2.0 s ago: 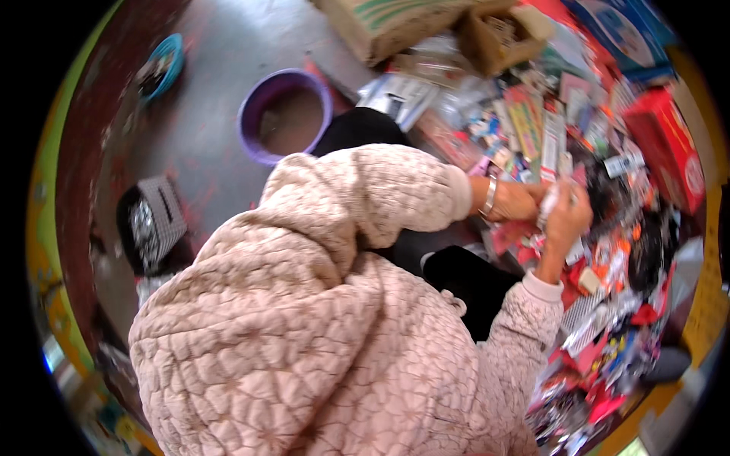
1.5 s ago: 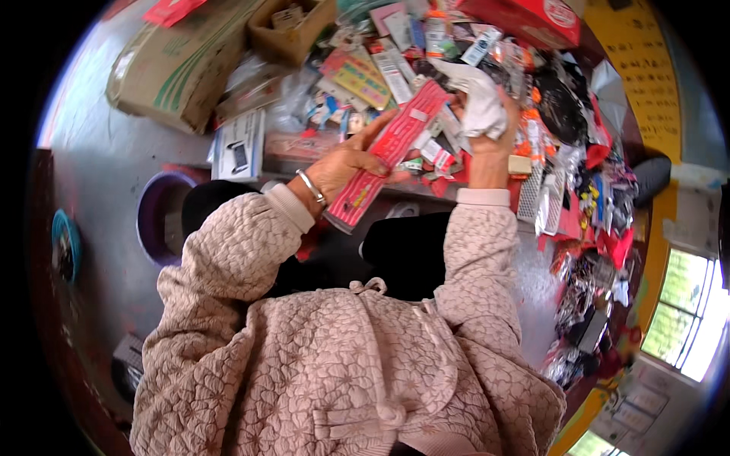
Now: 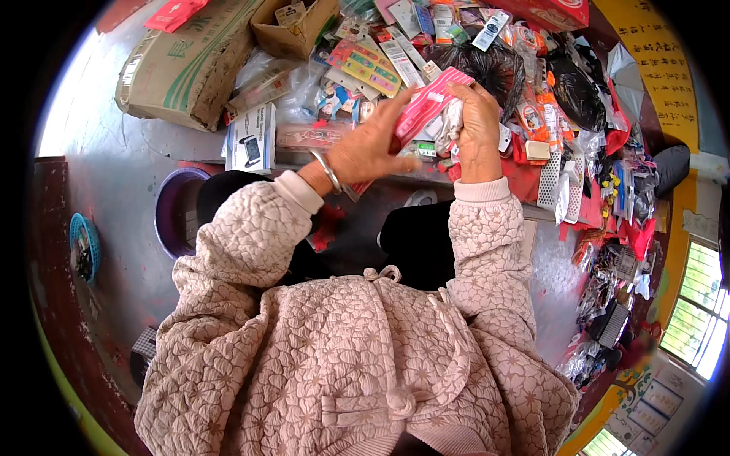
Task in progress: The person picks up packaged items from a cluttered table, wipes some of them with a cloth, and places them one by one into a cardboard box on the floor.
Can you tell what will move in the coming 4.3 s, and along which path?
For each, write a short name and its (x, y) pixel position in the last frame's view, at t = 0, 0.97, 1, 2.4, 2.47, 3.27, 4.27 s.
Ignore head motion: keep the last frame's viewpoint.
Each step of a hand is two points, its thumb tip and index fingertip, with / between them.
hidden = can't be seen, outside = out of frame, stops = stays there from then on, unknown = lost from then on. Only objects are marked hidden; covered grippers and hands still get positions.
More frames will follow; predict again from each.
white wiping cloth: (448, 123) hidden hidden (460, 258) (458, 247) hidden (469, 256)
long pink stationery package: (413, 121) (399, 158) (393, 137) (489, 229) (483, 227) (467, 242) (463, 240)
light blue flat package: hidden hidden hidden (480, 224) (480, 224) (480, 224) (493, 240)
left hand: (410, 147)/(413, 88) (404, 140)/(412, 140) (393, 132)/(405, 131) (427, 123)/(431, 131) (403, 118)/(408, 125) (361, 133)/(361, 138) (357, 144)/(359, 148)
right hand: (450, 79)/(450, 73) (474, 74)/(473, 77) (472, 72)/(473, 70) (480, 239)/(478, 237) (474, 233)/(473, 233) (461, 243)/(465, 246) (486, 248)/(481, 247)

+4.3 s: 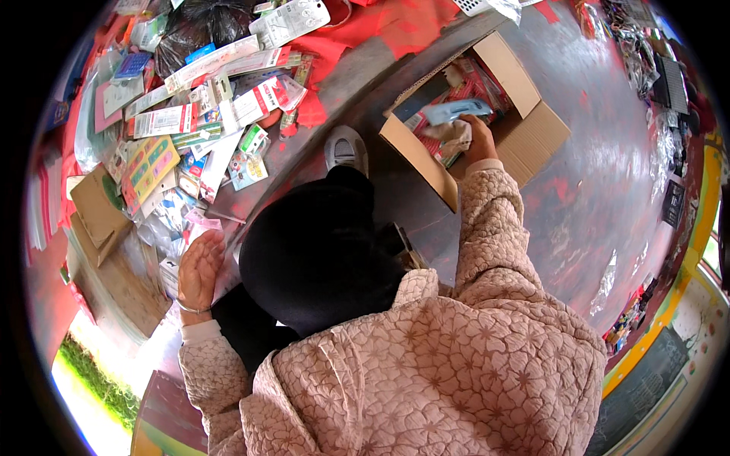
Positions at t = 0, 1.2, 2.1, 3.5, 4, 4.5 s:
white wiping cloth: (454, 139) (425, 128) (424, 121) (445, 146) (463, 100) (450, 149)
light blue flat package: (454, 111) hidden (420, 102) (485, 117) (490, 99) hidden
left hand: (200, 242)/(211, 230) (207, 245)/(219, 235) (211, 243)/(227, 234) (228, 238)/(236, 231) stops
right hand: (466, 112)/(459, 116) (429, 106)/(435, 109) (429, 112)/(426, 103) (467, 127)/(465, 118) (469, 96)/(464, 95) (447, 120)/(462, 127)

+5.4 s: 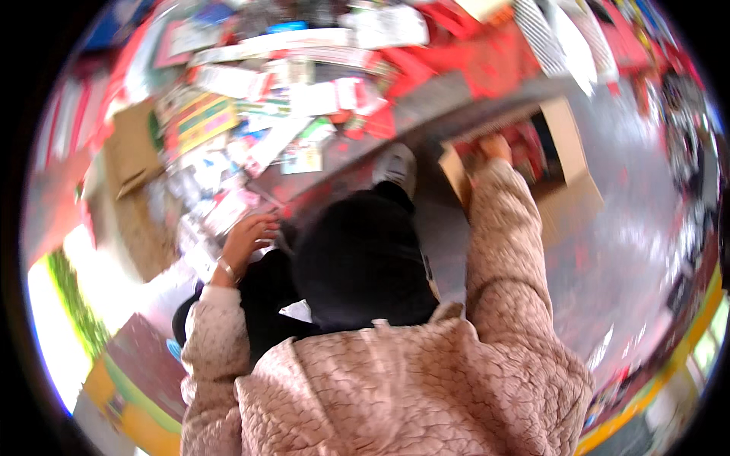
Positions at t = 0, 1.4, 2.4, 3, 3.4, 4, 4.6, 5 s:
white wiping cloth: hidden (297, 86) hidden (258, 120) (214, 245) (201, 196) (192, 139) (182, 271)
red and white ruler package: (229, 81) (229, 81) (201, 136) (200, 82) (155, 199) (199, 227) (178, 215) (163, 201)
left hand: (264, 223)/(273, 219) (229, 236)/(248, 230) (249, 245)/(268, 244) (212, 215)/(228, 205) (140, 219)/(149, 184) (189, 250)/(189, 200) (169, 230)/(166, 197) (148, 211)/(157, 194)
right hand: (474, 144)/(478, 140) (267, 86)/(279, 58) (228, 154)/(235, 152) (213, 101)/(223, 102) (170, 218)/(181, 224) (158, 223)/(154, 220) (152, 97)/(159, 100) (175, 270)/(170, 260)

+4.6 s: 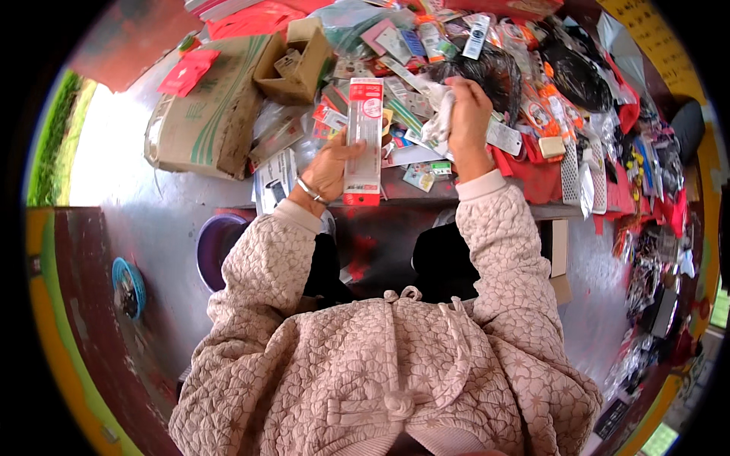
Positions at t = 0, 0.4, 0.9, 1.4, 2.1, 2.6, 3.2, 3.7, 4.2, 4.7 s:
white wiping cloth: (437, 116) (347, 175) (406, 107) (445, 133) (420, 112) hidden hidden (417, 113) (450, 141) (385, 153)
red and white ruler package: (364, 141) (342, 123) (385, 145) (390, 156) (388, 142) (374, 125) (383, 169) (381, 155) (386, 153) (331, 99)
left hand: (367, 143)/(373, 123) (332, 117)/(355, 114) (378, 135)/(391, 132) (374, 137)/(400, 139) (373, 132)/(395, 131) (356, 132)/(375, 130) (388, 168)/(394, 138) (380, 164)/(389, 134) (378, 161)/(391, 134) (334, 104)/(347, 89)
right hand: (446, 78)/(439, 81) (341, 170)/(342, 160) (403, 92)/(404, 91) (433, 84)/(408, 76) (416, 72)/(421, 72) (353, 128)/(358, 126) (367, 115)/(372, 114) (403, 87)/(409, 88) (423, 87)/(414, 97) (386, 108)/(379, 103)

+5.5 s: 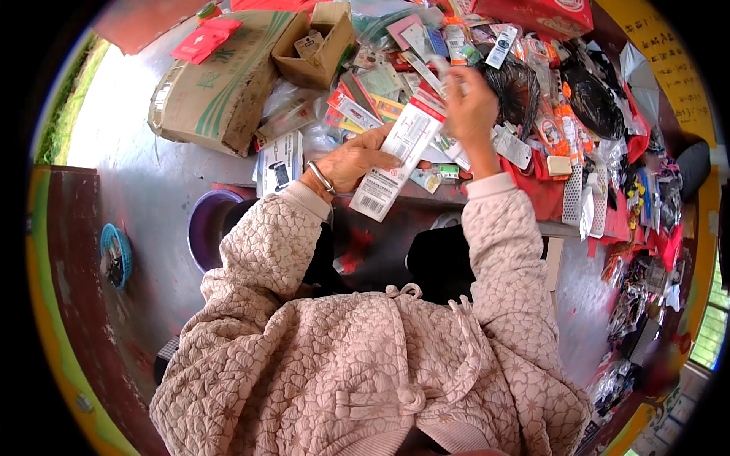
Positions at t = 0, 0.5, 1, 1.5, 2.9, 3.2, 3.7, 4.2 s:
white wiping cloth: (445, 85) (460, 118) (453, 133) (447, 115) (367, 150) (423, 121) (367, 164) (385, 126)
red and white ruler package: (400, 154) (399, 148) (393, 141) (395, 149) (371, 115) (395, 150) (329, 101) (350, 95)
left hand: (402, 164)/(422, 129) (395, 164)/(403, 114) (387, 125)/(413, 122) (393, 160)/(413, 119) (355, 97)/(391, 97) (391, 118)/(411, 125) (312, 83)/(334, 75) (348, 89)/(356, 75)
right hand: (450, 76)/(453, 72) (475, 81)/(473, 79) (436, 90)/(435, 89) (445, 75)/(448, 73) (360, 139)/(359, 132) (435, 87)/(434, 86) (365, 172)/(367, 169) (389, 119)/(395, 118)

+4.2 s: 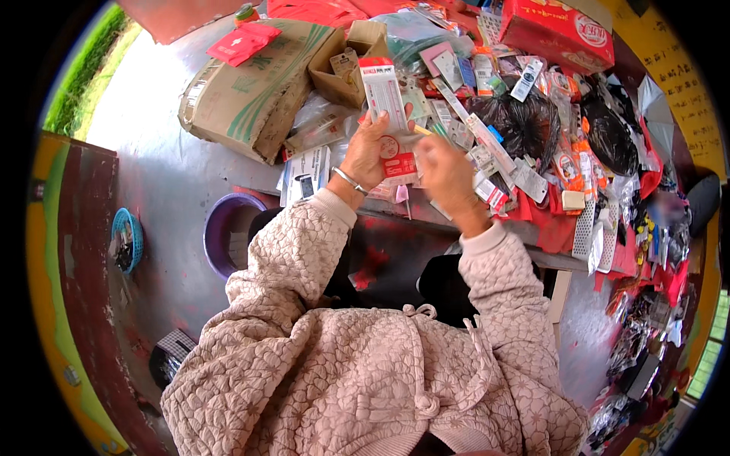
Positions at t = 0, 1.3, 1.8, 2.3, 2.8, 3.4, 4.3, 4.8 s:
white wiping cloth: (417, 154) hidden (461, 169) (509, 151) (450, 172) (567, 327) (496, 283) (487, 299)
red and white ruler package: (388, 120) (421, 165) (426, 156) (439, 162) (424, 133) (573, 299) (512, 273) (511, 276)
left hand: (386, 114)/(394, 101) (424, 185)/(434, 152) (425, 151)/(445, 173) (426, 193)/(445, 163) (417, 172)/(429, 143) (421, 157)/(431, 156) (412, 185)/(412, 187) (413, 185)/(414, 185)
right hand: (422, 148)/(428, 148) (488, 121)/(489, 114) (460, 126)/(460, 120) (537, 121)/(535, 124) (453, 121)/(452, 125) (590, 307)/(587, 301) (509, 275)/(509, 287) (496, 295)/(497, 293)

